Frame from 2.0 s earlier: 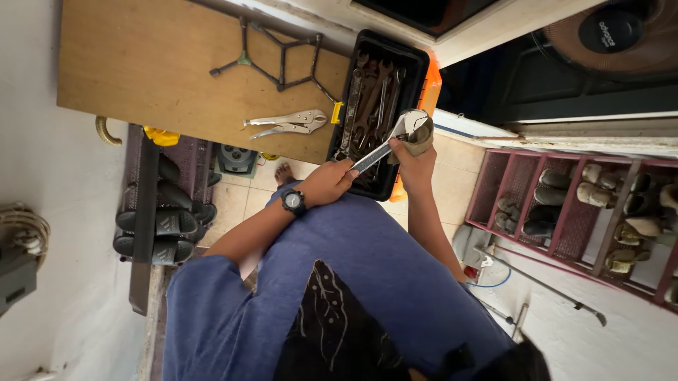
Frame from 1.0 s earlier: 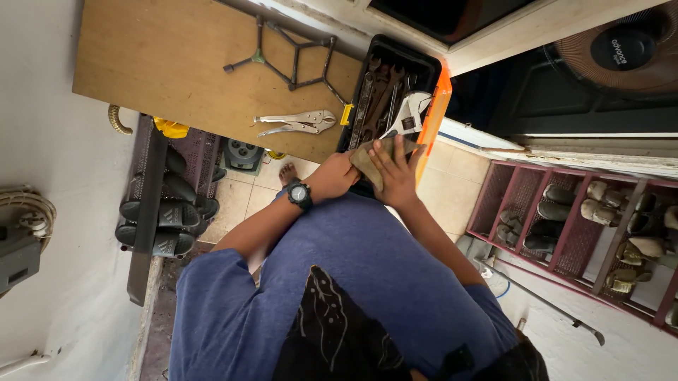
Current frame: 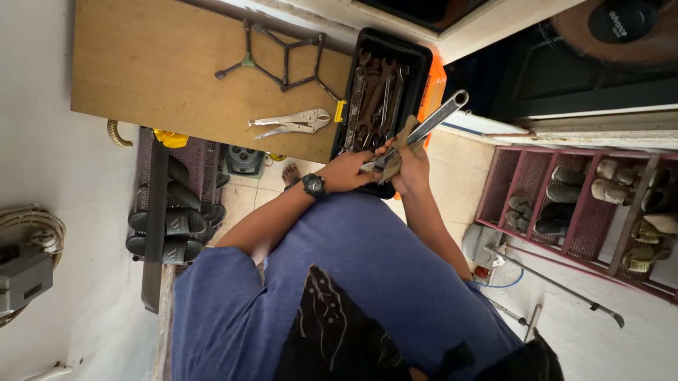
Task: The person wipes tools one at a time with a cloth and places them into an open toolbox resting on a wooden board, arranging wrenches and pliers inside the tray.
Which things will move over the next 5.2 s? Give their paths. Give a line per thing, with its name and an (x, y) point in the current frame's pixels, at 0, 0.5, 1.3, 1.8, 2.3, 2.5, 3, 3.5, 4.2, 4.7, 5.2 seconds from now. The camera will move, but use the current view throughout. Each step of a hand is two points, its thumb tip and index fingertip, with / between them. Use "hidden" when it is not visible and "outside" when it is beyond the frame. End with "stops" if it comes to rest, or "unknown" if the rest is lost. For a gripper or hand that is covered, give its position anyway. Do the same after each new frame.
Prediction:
silver adjustable wrench: (416, 133) (406, 139) (403, 141) (403, 142) (405, 142) (403, 149) (407, 143) (410, 138) (406, 140) stops
brown cloth: (398, 150) (404, 141) (424, 127) (401, 142) (388, 153) (422, 144) (400, 147) (408, 139) (417, 132) (385, 150) (398, 137)
left hand: (379, 179)/(375, 162) (369, 163)/(364, 159) stops
right hand: (402, 137)/(399, 136) (408, 132)/(403, 130) (430, 121)/(423, 119) (405, 135)/(403, 133) (390, 149)/(388, 143) (435, 147)/(422, 130) (394, 152)/(402, 139) (408, 140)/(407, 135) (417, 133)/(421, 125) (381, 149)/(388, 141) (394, 140)/(399, 130)

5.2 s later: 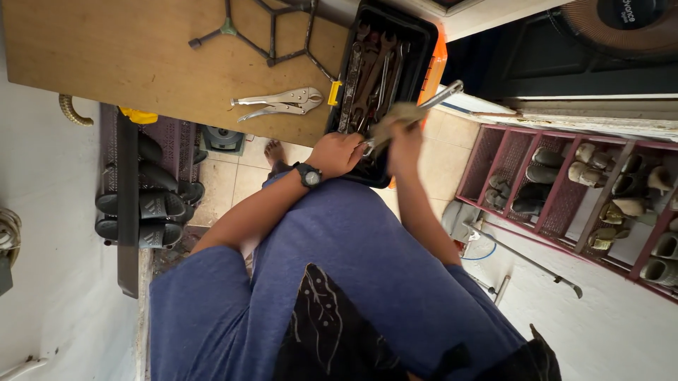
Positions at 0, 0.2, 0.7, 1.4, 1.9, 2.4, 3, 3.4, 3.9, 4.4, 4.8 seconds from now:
silver adjustable wrench: (405, 121) (402, 121) (402, 120) (406, 123) (408, 120) (408, 107) (404, 110) (400, 104) (407, 119) (404, 109) (387, 106)
brown cloth: (396, 120) (391, 125) (385, 132) (391, 133) (399, 122) (400, 113) (411, 107) (386, 123) (423, 111) (413, 104) (394, 91)
left hand: (364, 148)/(359, 145) (365, 150)/(362, 143) (364, 147)/(361, 143) (364, 148)/(361, 144) (367, 147)/(363, 144) (369, 159)/(370, 144) (370, 149)/(360, 146) (366, 144)/(359, 141) (369, 146)/(360, 145) (372, 149)/(362, 146) (353, 132)/(355, 115)
right hand: (392, 123)/(397, 112) (390, 126)/(392, 115) (383, 128)/(387, 119) (388, 133)/(390, 123) (391, 124)/(402, 113) (395, 112)/(396, 108) (417, 100)/(403, 93) (383, 118)/(383, 109) (423, 106)/(419, 98) (406, 105)/(409, 96) (384, 96)/(386, 93)

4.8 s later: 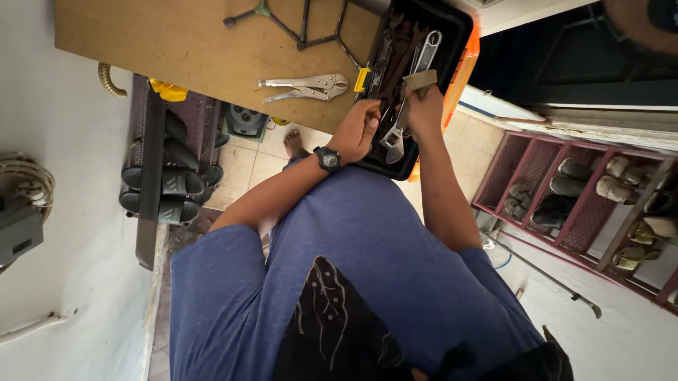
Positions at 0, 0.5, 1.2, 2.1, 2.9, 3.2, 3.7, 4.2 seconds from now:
silver adjustable wrench: (411, 97) (400, 98) (400, 92) (419, 132) (428, 83) (427, 85) (419, 88) (416, 90)
brown cloth: (420, 81) (406, 79) (396, 77) (412, 143) (397, 134) (388, 125) (396, 119) (410, 138)
left hand: (375, 120)/(378, 103) (375, 123)/(376, 102) (375, 123)/(376, 103) (404, 93)/(398, 86) (418, 54)/(409, 43) (417, 59)/(408, 45) (412, 70)/(405, 65) (412, 66)/(405, 64)
right hand: (409, 87)/(412, 83) (399, 87)/(405, 82) (385, 92)/(405, 83) (405, 140)/(411, 125) (404, 143)/(413, 125) (396, 134)/(412, 112) (397, 129)/(408, 109) (417, 147)/(425, 120)

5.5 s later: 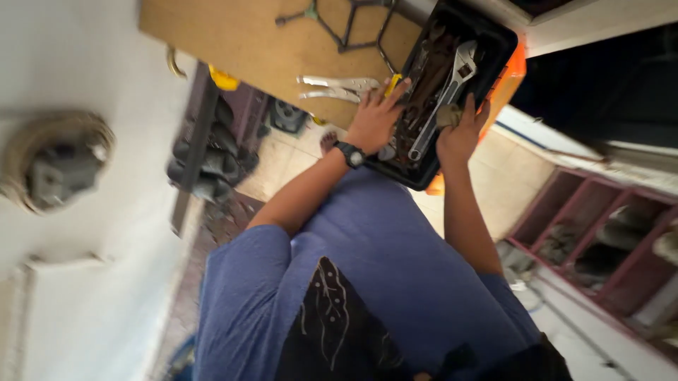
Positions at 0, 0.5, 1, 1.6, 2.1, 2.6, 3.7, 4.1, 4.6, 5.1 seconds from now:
brown cloth: (448, 115) (439, 108) (436, 108) (446, 105) (444, 118) (436, 108) (412, 102) (418, 110) (397, 110) (403, 107)
silver locking pliers: (341, 89) (341, 89) (341, 89) (341, 89) (335, 95) (317, 87) (397, 116) (395, 122) (400, 111) (389, 114)
left hand: (391, 123)/(404, 108) (384, 112)/(392, 103) (383, 112)/(393, 101) (322, 95)/(315, 59) (308, 102)/(312, 86) (315, 117)/(301, 106) (376, 135)/(377, 113) stops
right hand: (454, 126)/(472, 94) (446, 118)/(457, 86) (444, 114)/(457, 85) (450, 118)/(484, 85) (449, 127)/(476, 103) (439, 118)/(469, 92) (407, 127)/(414, 99) (410, 130)/(420, 107) (383, 131)/(383, 112) (397, 131)/(398, 105)

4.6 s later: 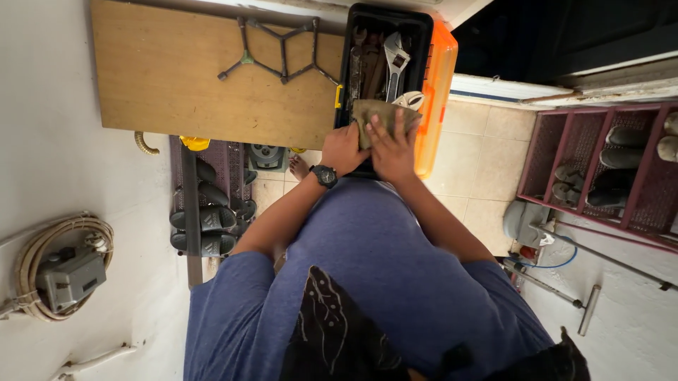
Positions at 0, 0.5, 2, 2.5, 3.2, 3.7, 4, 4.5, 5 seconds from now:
brown cloth: (381, 116) (386, 112) (418, 92) (431, 77) (442, 96) (411, 81) (409, 90) (402, 86) (418, 100)
right hand: (375, 140)/(369, 123) (388, 135)/(381, 112) (422, 102)/(415, 101) (432, 92)/(424, 92) (416, 114)/(421, 98) (421, 100)/(425, 96) (421, 116)/(422, 102) (419, 106)/(420, 98) (436, 104)/(426, 92)

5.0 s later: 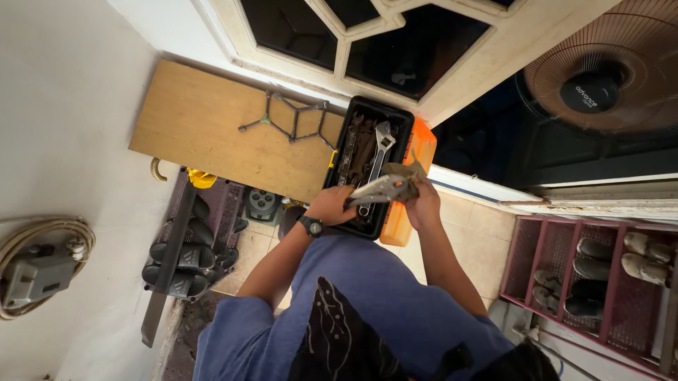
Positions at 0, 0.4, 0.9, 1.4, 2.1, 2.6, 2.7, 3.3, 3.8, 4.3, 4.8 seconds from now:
brown cloth: (405, 176) (385, 163) (384, 158) (388, 167) (365, 184) (388, 166) (375, 173) (389, 162) (405, 159) (406, 158) (398, 174)
silver locking pliers: (378, 190) (364, 189) (369, 196) (365, 190) (372, 204) (371, 197) (366, 201) (376, 196) (385, 198) (384, 195) (377, 203)
left hand: (354, 208)/(352, 188) (359, 208)/(367, 189) (359, 219)/(374, 208) (345, 216)/(373, 204) (359, 223)/(368, 223) (360, 218)/(371, 215) (361, 216)/(368, 218) (369, 217)/(377, 216) (375, 223)/(384, 220) stops
right hand: (419, 181)/(411, 171) (394, 188)/(392, 169) (388, 185)/(391, 163) (395, 192)/(396, 175) (379, 204)/(379, 187) (393, 192)/(394, 178) (384, 197)/(384, 184) (398, 183)/(402, 163) (418, 168)/(404, 163) (409, 167)/(400, 160) (397, 182)/(398, 170)

